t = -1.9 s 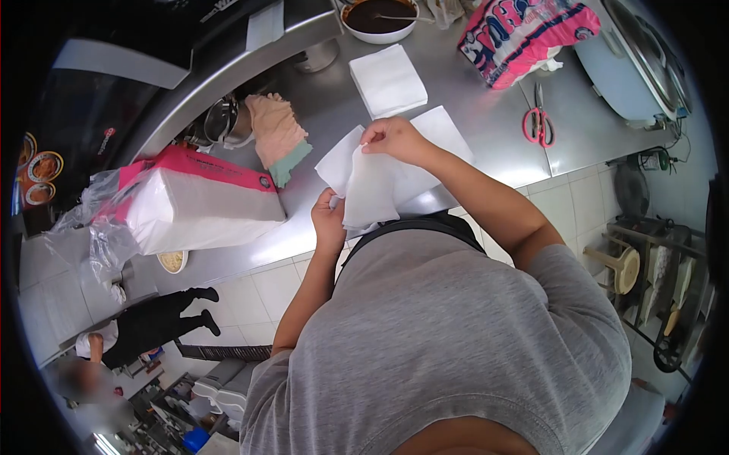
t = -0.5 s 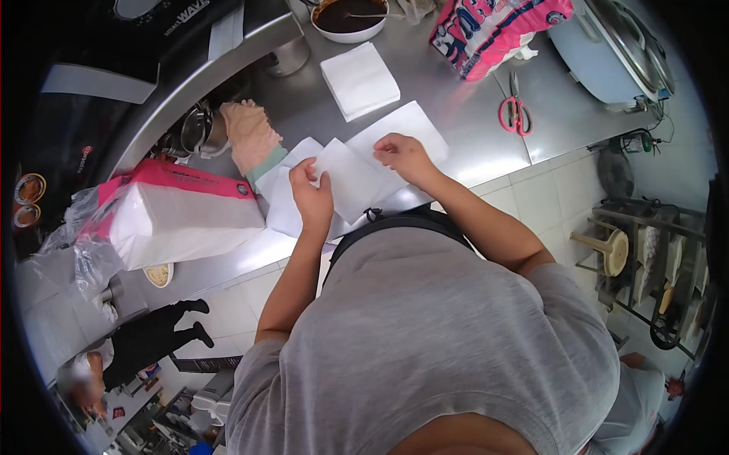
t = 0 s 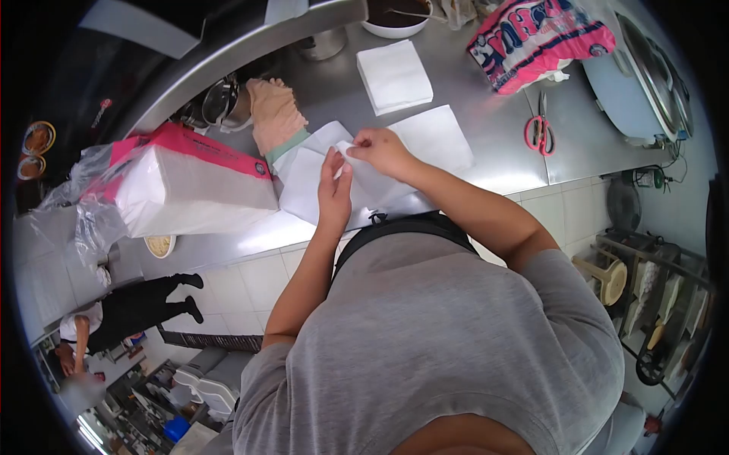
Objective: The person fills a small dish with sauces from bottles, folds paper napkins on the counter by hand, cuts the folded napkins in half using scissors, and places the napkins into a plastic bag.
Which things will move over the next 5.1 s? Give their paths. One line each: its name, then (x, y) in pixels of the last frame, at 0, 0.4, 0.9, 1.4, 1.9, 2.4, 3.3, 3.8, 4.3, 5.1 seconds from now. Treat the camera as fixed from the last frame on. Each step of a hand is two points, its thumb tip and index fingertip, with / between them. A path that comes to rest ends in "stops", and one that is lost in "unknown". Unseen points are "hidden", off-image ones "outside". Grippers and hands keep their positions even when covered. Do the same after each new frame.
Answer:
white paper napkin: (367, 182) (343, 185) (383, 151) (409, 159) (406, 159) (402, 156) (439, 149) (429, 155) (429, 155) hidden
white paper napkin: (305, 176) (305, 176) (305, 176) (305, 176) (305, 176) (305, 176) (305, 176) (323, 162) (303, 149) (425, 152)
left hand: (347, 166)/(334, 150) (304, 164)/(333, 142) (372, 144)/(384, 139) (377, 144)/(385, 148) (353, 165)/(346, 165) (350, 166)/(343, 164) (393, 156)/(381, 133) (341, 177)/(334, 162) (304, 173)/(303, 173) (382, 147)/(378, 139)
right hand: (347, 154)/(352, 151) (344, 164)/(345, 160) (397, 141)/(397, 136) (445, 140)/(444, 134) (441, 120)/(442, 106) (434, 115)/(445, 104) (441, 152)/(442, 132) (434, 149)/(432, 128) (331, 161)/(320, 131) (476, 121)/(464, 101)

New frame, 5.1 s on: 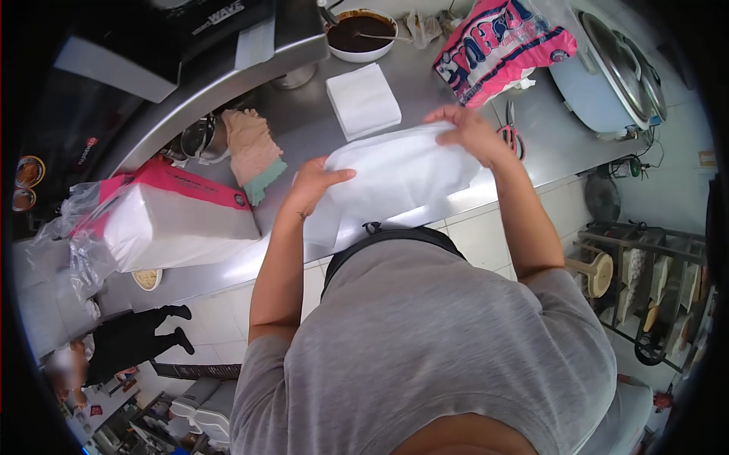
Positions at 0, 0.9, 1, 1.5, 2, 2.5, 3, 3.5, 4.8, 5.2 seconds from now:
white paper napkin: (393, 176) (415, 170) (417, 169) (408, 168) (436, 155) hidden hidden hidden hidden hidden
white paper napkin: hidden (311, 198) (311, 198) (311, 198) (357, 191) (412, 188) (420, 184) (422, 176) (419, 160) (419, 170)
left hand: (353, 174)/(349, 165) (360, 169)/(348, 177) (361, 171)/(346, 175) (396, 186)/(380, 155) (340, 165)/(345, 172) (379, 166)/(384, 170) (382, 159)/(388, 160) (388, 158)/(393, 160) (369, 146)/(390, 139) (363, 149)/(370, 153)
right hand: (442, 140)/(429, 121) (453, 153)/(453, 132) (457, 149)/(458, 127) (415, 172)/(420, 138) (387, 164)/(389, 133) (406, 148)/(403, 158) (425, 146)/(419, 154) (430, 133)/(426, 149) (457, 137)/(455, 141) (458, 139)/(454, 132)

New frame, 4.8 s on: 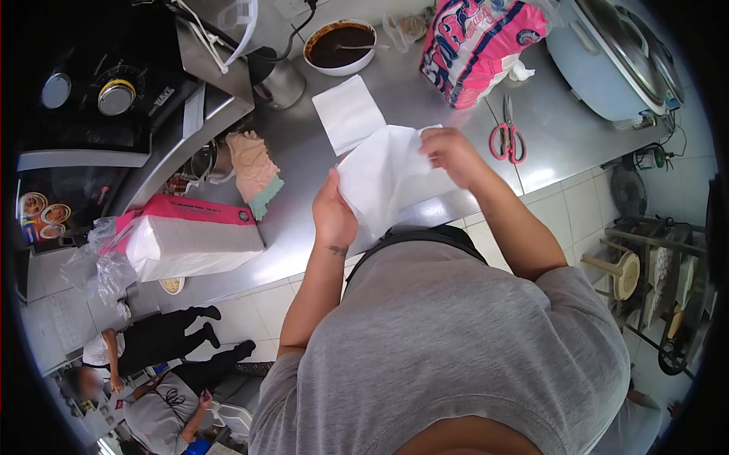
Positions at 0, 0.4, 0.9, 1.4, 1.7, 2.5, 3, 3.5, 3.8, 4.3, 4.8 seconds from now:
white paper napkin: (383, 176) (401, 181) (401, 176) (400, 175) (400, 173) hidden hidden hidden hidden hidden hidden
stack of white paper napkins: (421, 168) (421, 168) (421, 168) (421, 168) (421, 168) (421, 168) (421, 168) (414, 166) (416, 194) (415, 199) (418, 203)
pink-handled scissors: (507, 135) (507, 135) (507, 135) (507, 135) (507, 135) (507, 135) (509, 130) (514, 152) (504, 198) (475, 272) (458, 276)
left hand: (332, 168)/(356, 157) (344, 165)/(355, 167) (358, 185)/(332, 178) (347, 176)/(341, 174) (348, 180)/(340, 177) (567, 306)/(604, 205) (630, 342)/(654, 323) (409, 176)/(412, 160) (422, 240)/(420, 211) (407, 227)/(415, 236) (428, 229)/(428, 231)
right hand: (422, 148)/(422, 152) (439, 145)/(438, 137) (439, 141)/(446, 121) (436, 139)/(445, 122) (437, 140)/(445, 123) (451, 170)/(457, 145) (516, 148)/(521, 137) (519, 162)/(529, 142) (508, 210)/(496, 189) (465, 279)/(464, 268) (451, 280)/(445, 272)

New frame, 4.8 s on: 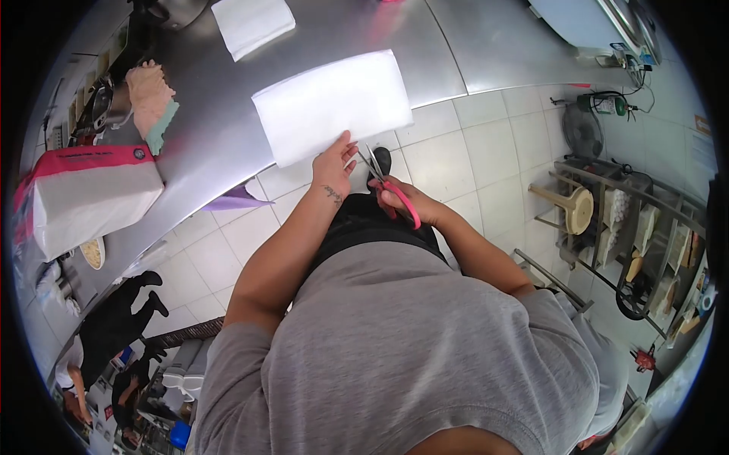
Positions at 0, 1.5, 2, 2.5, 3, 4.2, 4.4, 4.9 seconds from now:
stack of white paper napkins: (334, 106) (338, 106) (336, 107) (347, 102) (333, 74) (210, 165) (273, 135) (407, 252)
pink-handled scissors: (390, 190) (360, 162) (356, 157) (390, 158) (418, 174) (301, 126) (370, 86) (517, 213)
left hand: (346, 133)/(347, 137) (342, 135)/(343, 139) (345, 137)/(347, 144) (269, 98)/(226, 55) (242, 170)/(292, 44) (170, 289)/(123, 231) (286, 235)/(211, 153) (513, 334)/(488, 345)
right hand: (380, 193)/(372, 186) (342, 155)/(349, 169) (339, 149)/(348, 168) (371, 169)/(390, 177) (391, 222)/(388, 194) (321, 198)/(251, 143) (413, 136)/(324, 110) (558, 228)/(427, 239)

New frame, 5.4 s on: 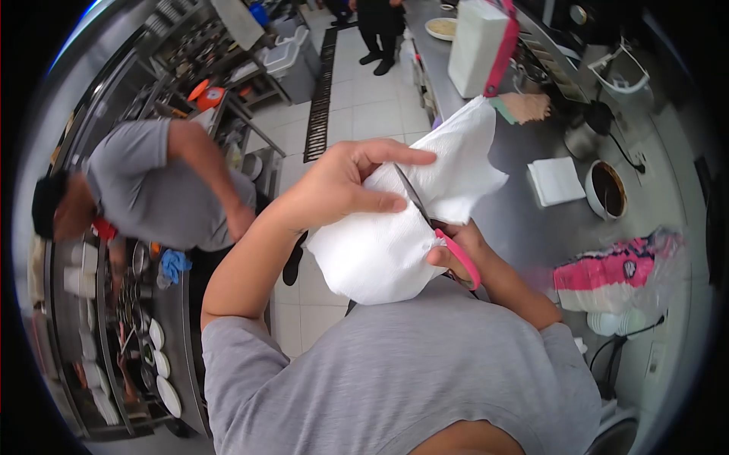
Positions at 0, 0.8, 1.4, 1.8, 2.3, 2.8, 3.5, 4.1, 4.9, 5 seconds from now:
stack of white paper napkins: (408, 205) (431, 199) (399, 161) (459, 194) (493, 162) (492, 166) (496, 180) (707, 228) (527, 145) (523, 152)
pink-handled scissors: (441, 235) (443, 226) (510, 255) (526, 264) stops
left hand: (405, 209)/(432, 163) (418, 220)/(448, 177) (400, 168)/(424, 130) (438, 199)/(477, 167) (423, 126)/(430, 107) (466, 142)/(467, 133) (486, 159)/(483, 162) (492, 148)/(496, 145) (531, 110)/(537, 137) (524, 135)/(536, 143)
right hand: (425, 264)/(412, 212) (422, 253)/(429, 176) (503, 267)/(521, 253) (511, 171)/(496, 126) (520, 141)/(511, 133) (517, 163)/(502, 154) (513, 167)/(518, 164) (675, 201)/(684, 211) (541, 152)/(542, 158) (548, 161)/(543, 164)

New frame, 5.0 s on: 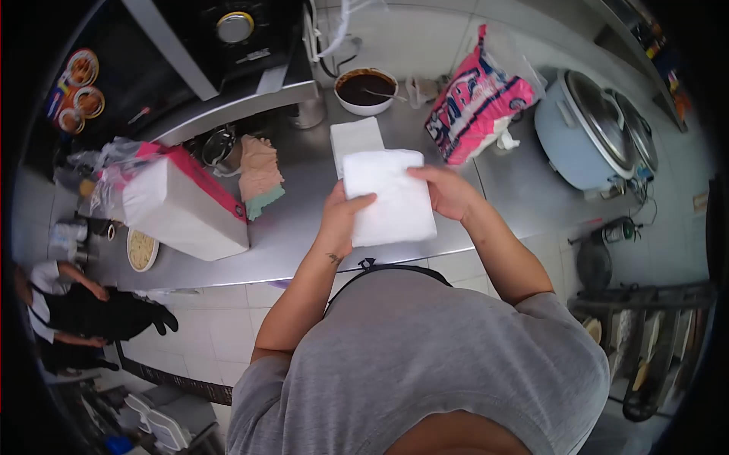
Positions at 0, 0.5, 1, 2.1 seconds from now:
stack of white paper napkins: (387, 198) (415, 174) (540, 37) hidden
left hand: (374, 194)/(367, 177) (409, 181)/(388, 152) (502, 63)/(494, 55) (512, 69)/(522, 46)
right hand: (410, 170)/(395, 173) (441, 168)/(434, 158) (546, 35)/(532, 23) (468, 105)/(466, 95)

